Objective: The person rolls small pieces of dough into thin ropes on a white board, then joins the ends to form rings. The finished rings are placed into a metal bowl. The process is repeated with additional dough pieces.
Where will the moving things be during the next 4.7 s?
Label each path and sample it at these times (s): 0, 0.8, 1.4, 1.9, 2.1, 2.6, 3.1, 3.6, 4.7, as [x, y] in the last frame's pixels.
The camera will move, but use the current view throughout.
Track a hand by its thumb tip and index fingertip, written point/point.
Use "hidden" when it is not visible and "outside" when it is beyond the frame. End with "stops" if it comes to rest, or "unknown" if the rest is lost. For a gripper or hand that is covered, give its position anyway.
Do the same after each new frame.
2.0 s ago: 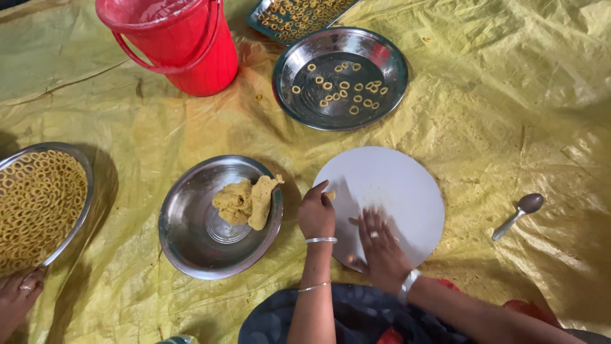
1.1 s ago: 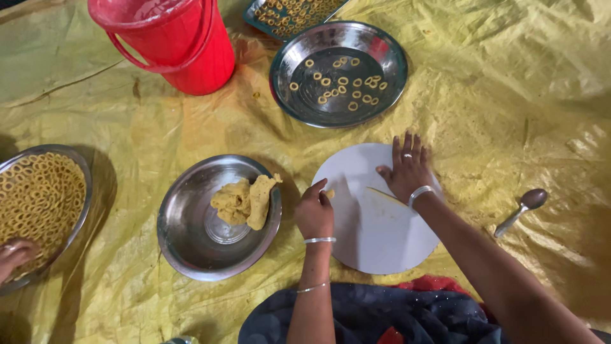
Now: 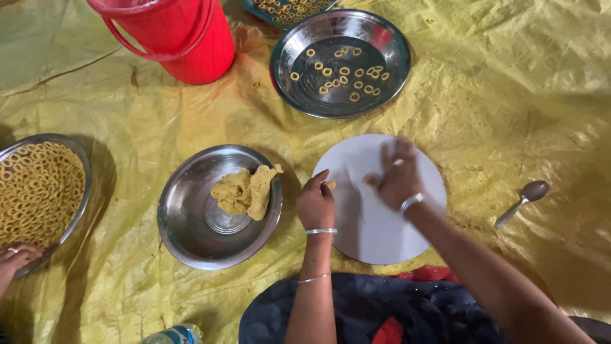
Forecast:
thin yellow dough rope: [388, 187] [386, 191] [387, 190] [387, 190] [389, 190] [397, 196] [397, 195] hidden [382, 176]
right hand: [367, 177]/[388, 145] [379, 207]/[394, 170] [392, 178]/[387, 168] [394, 184]/[372, 180] [394, 184]/[374, 177] [393, 176]/[374, 175] [403, 180]/[388, 167] [370, 214]/[375, 175] [370, 202]/[383, 163]

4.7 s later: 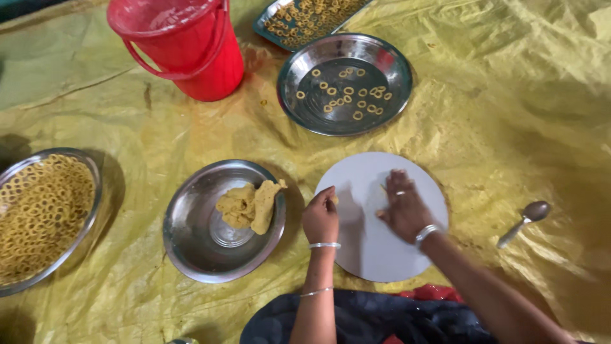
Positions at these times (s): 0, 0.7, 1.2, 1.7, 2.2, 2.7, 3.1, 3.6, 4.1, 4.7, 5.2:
thin yellow dough rope: [386, 191] [381, 209] [378, 223] [384, 209] [382, 207] [382, 207] [387, 210] stops
left hand: [329, 198]/[331, 188] [330, 198]/[331, 187] [329, 199]/[331, 188] [329, 198]/[331, 188] [328, 200]/[330, 188] [324, 203]/[320, 187] [315, 243]/[313, 221] outside outside outside outside
right hand: [374, 216]/[386, 178] [372, 239]/[379, 199] [379, 242]/[379, 219] [367, 253]/[377, 211] [360, 249]/[378, 209] [361, 248]/[372, 209] [427, 281]/[427, 266] [456, 323]/[455, 303] [441, 325]/[449, 296] outside outside

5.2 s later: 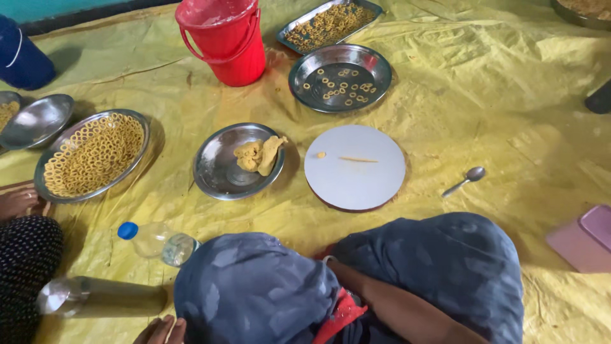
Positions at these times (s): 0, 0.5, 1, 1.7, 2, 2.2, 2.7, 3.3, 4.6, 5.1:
thin yellow dough rope: [358, 160] [358, 160] [358, 160] [355, 150] [353, 160] [356, 150] [355, 148] [357, 151] [354, 146] [358, 145]
left hand: [162, 313]/[168, 302] [173, 270]/[183, 259] [316, 137]/[321, 131] [313, 181]/[296, 169] [314, 181]/[294, 166] [311, 180]/[293, 167] [315, 187]/[294, 166] [313, 185]/[293, 167] [318, 191]/[293, 168] [318, 191]/[293, 166]
right hand: [299, 295]/[292, 288] [316, 276]/[310, 271] [336, 188]/[334, 182] [330, 164]/[344, 138] [329, 185]/[342, 158] [333, 163]/[347, 140] [339, 165]/[356, 140] [339, 169]/[360, 147] [340, 163]/[360, 139] [342, 159]/[363, 135]

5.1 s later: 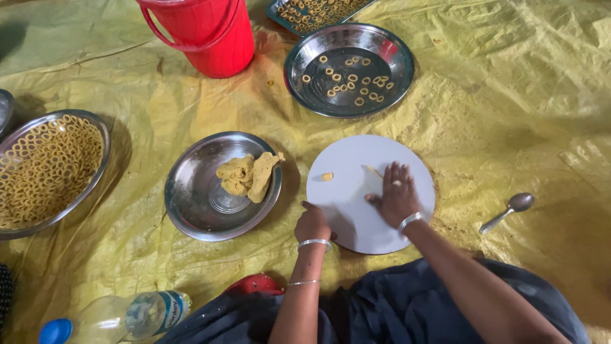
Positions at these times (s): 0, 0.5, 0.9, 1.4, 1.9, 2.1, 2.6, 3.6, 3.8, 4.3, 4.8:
thin yellow dough rope: [381, 175] [384, 175] [368, 205] [375, 183] [366, 181] [366, 180] [367, 178] [366, 178] [366, 178] [373, 174] [383, 177]
left hand: [332, 236]/[299, 202] [331, 235]/[299, 203] [321, 225]/[297, 203] [327, 230]/[296, 204] [325, 227]/[299, 204] [324, 226]/[299, 203] [332, 237]/[298, 204] [330, 231]/[298, 203] [328, 231]/[298, 204] [335, 238]/[299, 205] [336, 239]/[301, 204]
right hand: [362, 196]/[389, 164] [368, 190]/[393, 160] [332, 252]/[359, 213] [358, 199]/[391, 171] [349, 202]/[365, 166] [345, 221]/[344, 183] [352, 196]/[362, 162] [346, 212]/[360, 174] [357, 197]/[368, 164] [365, 187]/[382, 155] [374, 184]/[392, 154]

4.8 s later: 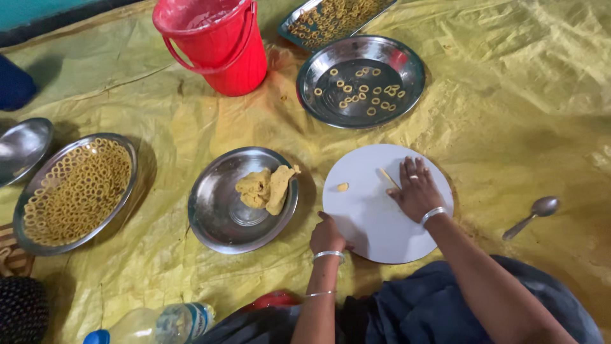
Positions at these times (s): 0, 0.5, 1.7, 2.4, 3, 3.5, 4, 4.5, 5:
thin yellow dough rope: [393, 183] [381, 183] [388, 174] [390, 174] [392, 174] [396, 172] [393, 172] stops
right hand: [384, 190]/[402, 160] [372, 200]/[389, 170] [374, 193]/[386, 164] [357, 210]/[361, 178] [378, 182]/[400, 154] [391, 173]/[416, 147] [384, 178]/[408, 152] [373, 187]/[393, 158] [382, 182]/[404, 155]

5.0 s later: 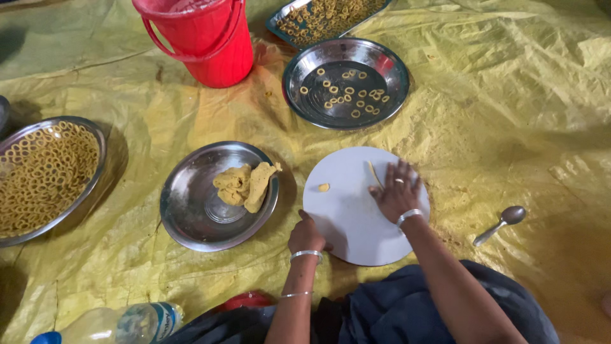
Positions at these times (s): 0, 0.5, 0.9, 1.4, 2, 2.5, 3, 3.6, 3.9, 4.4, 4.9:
thin yellow dough rope: [377, 178] [371, 179] [351, 175] [349, 188] hidden hidden hidden hidden [391, 187] [400, 191] [396, 183]
left hand: [331, 248]/[296, 210] [329, 246]/[295, 210] [329, 245]/[296, 210] [328, 246]/[295, 210] [325, 243]/[295, 211] [331, 247]/[298, 210] [324, 239]/[295, 209] [332, 249]/[295, 210] [332, 251]/[296, 211] [331, 250]/[295, 212] [334, 239]/[311, 219]
right hand: [368, 188]/[390, 162] [357, 194]/[380, 168] [341, 207]/[357, 174] [348, 194]/[353, 169] [342, 201]/[347, 174] [343, 204]/[354, 176] [329, 224]/[340, 186] [345, 207]/[358, 178] [398, 172]/[408, 156] [387, 166]/[399, 159] [390, 157]/[395, 156]

